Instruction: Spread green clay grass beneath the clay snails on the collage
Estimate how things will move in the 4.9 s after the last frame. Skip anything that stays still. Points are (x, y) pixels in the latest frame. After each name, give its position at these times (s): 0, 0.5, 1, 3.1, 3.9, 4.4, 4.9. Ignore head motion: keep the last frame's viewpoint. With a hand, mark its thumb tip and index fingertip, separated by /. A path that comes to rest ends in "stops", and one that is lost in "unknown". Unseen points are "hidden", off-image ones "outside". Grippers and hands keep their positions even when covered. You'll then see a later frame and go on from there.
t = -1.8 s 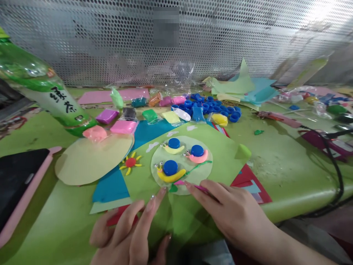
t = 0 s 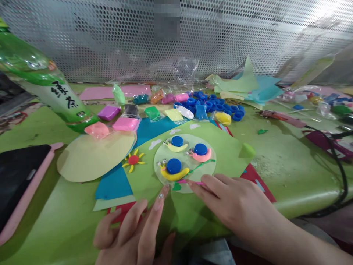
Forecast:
pink plastic sculpting tool: (196, 183) (200, 185) (194, 184) (204, 181) (204, 180) (204, 180) (201, 181)
right hand: (203, 191)/(196, 188) (207, 194)/(199, 189) (203, 189)/(190, 186) (216, 186)/(200, 183) (218, 185)/(200, 181) (216, 186)/(200, 181) (210, 187)/(197, 181)

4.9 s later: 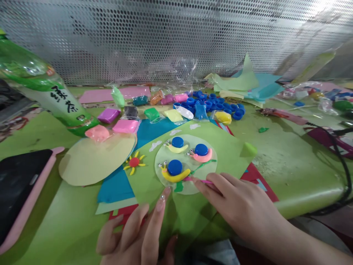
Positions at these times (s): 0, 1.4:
right hand: (212, 188)/(199, 182) (221, 182)/(204, 179)

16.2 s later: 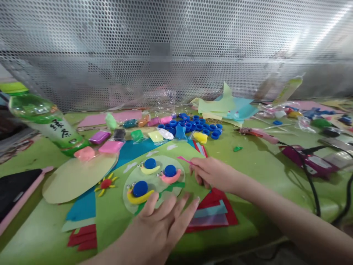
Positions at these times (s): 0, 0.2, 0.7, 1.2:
left hand: (175, 239)/(195, 205) (170, 223)/(195, 198) unknown

